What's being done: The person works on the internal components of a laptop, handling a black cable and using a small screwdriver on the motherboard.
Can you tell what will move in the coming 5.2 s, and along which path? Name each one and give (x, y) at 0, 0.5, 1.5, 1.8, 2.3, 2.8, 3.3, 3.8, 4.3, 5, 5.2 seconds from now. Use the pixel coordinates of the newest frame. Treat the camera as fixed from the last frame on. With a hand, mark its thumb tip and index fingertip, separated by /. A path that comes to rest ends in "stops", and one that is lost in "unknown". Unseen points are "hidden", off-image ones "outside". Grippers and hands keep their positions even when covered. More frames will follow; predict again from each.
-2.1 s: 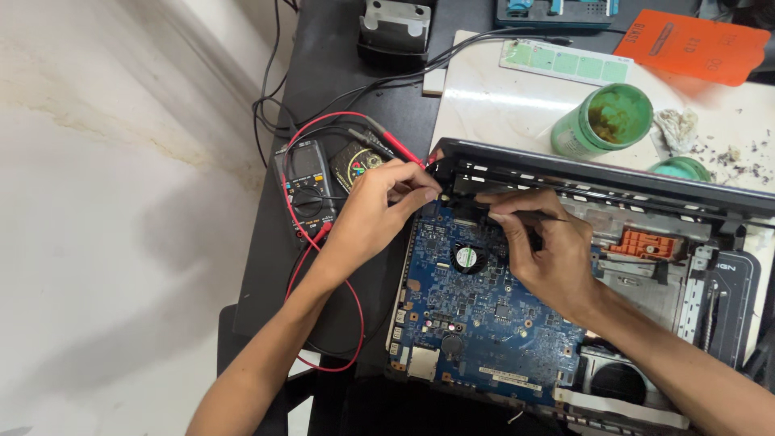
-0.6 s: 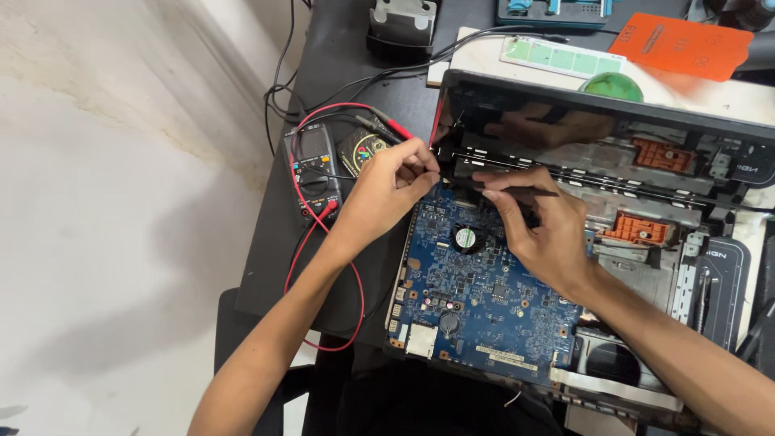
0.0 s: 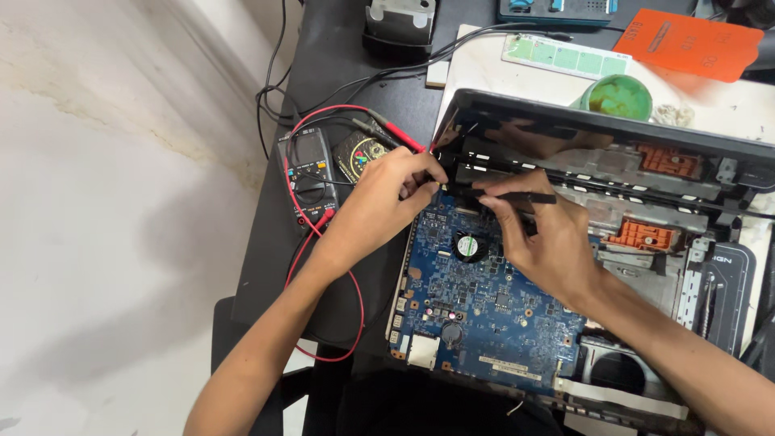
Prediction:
black tweezers: (513, 196) (526, 193) (554, 209) (687, 296) outside stops
small dark-handled screwdriver: hidden hidden hidden outside outside outside outside (684, 363) (696, 355) (679, 353) (679, 356)
black laptop cable: (448, 187) (448, 181) (461, 175) (494, 205) stops
left hand: (437, 189)/(438, 179) (438, 181)/(441, 177) (419, 195)/(448, 172) (465, 204)/(506, 181) (574, 297)/(611, 291) (601, 310)/(633, 304) (591, 328)/(632, 314) (558, 317)/(574, 299) (542, 314)/(574, 299) (572, 335)/(580, 314) (572, 332)/(584, 312)
right hand: (492, 198)/(497, 185) (496, 192)/(506, 179) (514, 200)/(527, 191) (625, 253)/(632, 249) outside (762, 320)/outside outside (634, 350)/(642, 312) (653, 346)/(648, 304) (651, 341)/(638, 300) (650, 344)/(637, 300)

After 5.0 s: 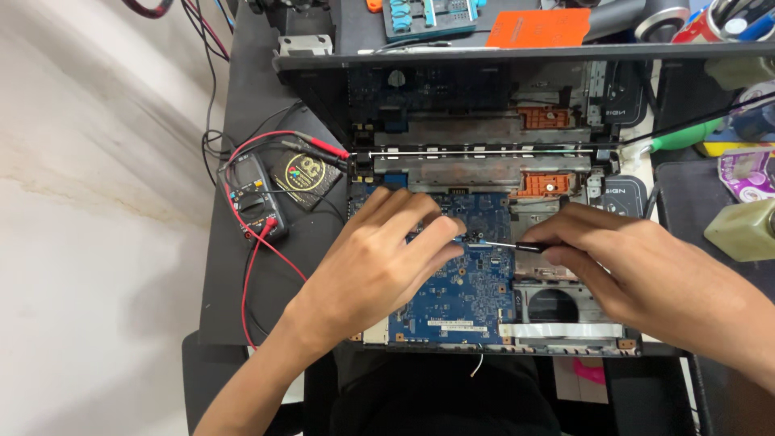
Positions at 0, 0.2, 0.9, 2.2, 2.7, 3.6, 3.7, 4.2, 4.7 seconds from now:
small dark-handled screwdriver: (542, 247) (539, 247) (530, 256) (531, 244) (588, 211) (577, 209) (567, 205) (329, 155) (305, 151)
left hand: (457, 256)/(452, 231) (457, 253)/(454, 228) (444, 242)/(462, 209) (454, 236)/(455, 225) (414, 171)/(423, 178) (407, 178)/(409, 187) (393, 188)/(398, 192) (339, 215)/(343, 197) (351, 237)/(363, 208)
right hand: (545, 263)/(532, 235) (543, 264)/(529, 234) (529, 273)/(522, 245) (516, 255)/(518, 230) (585, 225)/(578, 193) (581, 214)/(575, 183) (571, 209)/(589, 164) (399, 153)/(424, 103) (366, 156)/(377, 107)

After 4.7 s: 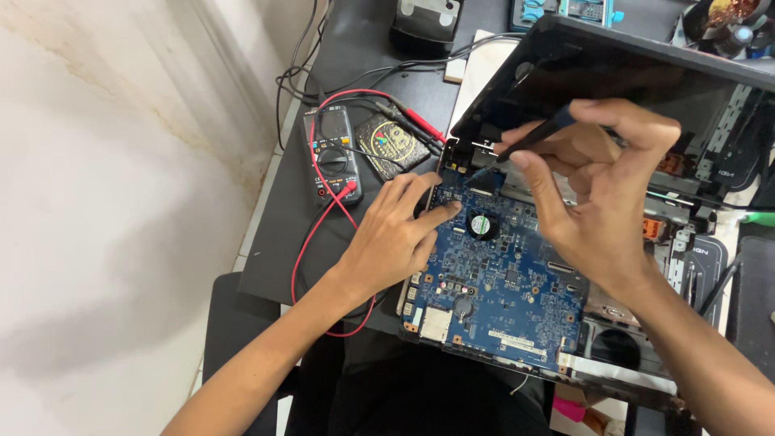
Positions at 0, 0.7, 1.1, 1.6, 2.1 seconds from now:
small dark-handled screwdriver: (528, 139) (512, 156) (507, 164) (514, 156) (514, 157)
right hand: (520, 156)/(587, 110) (512, 167)/(573, 129) (520, 167)/(568, 144) (529, 160)/(574, 139) (525, 164)/(567, 143)

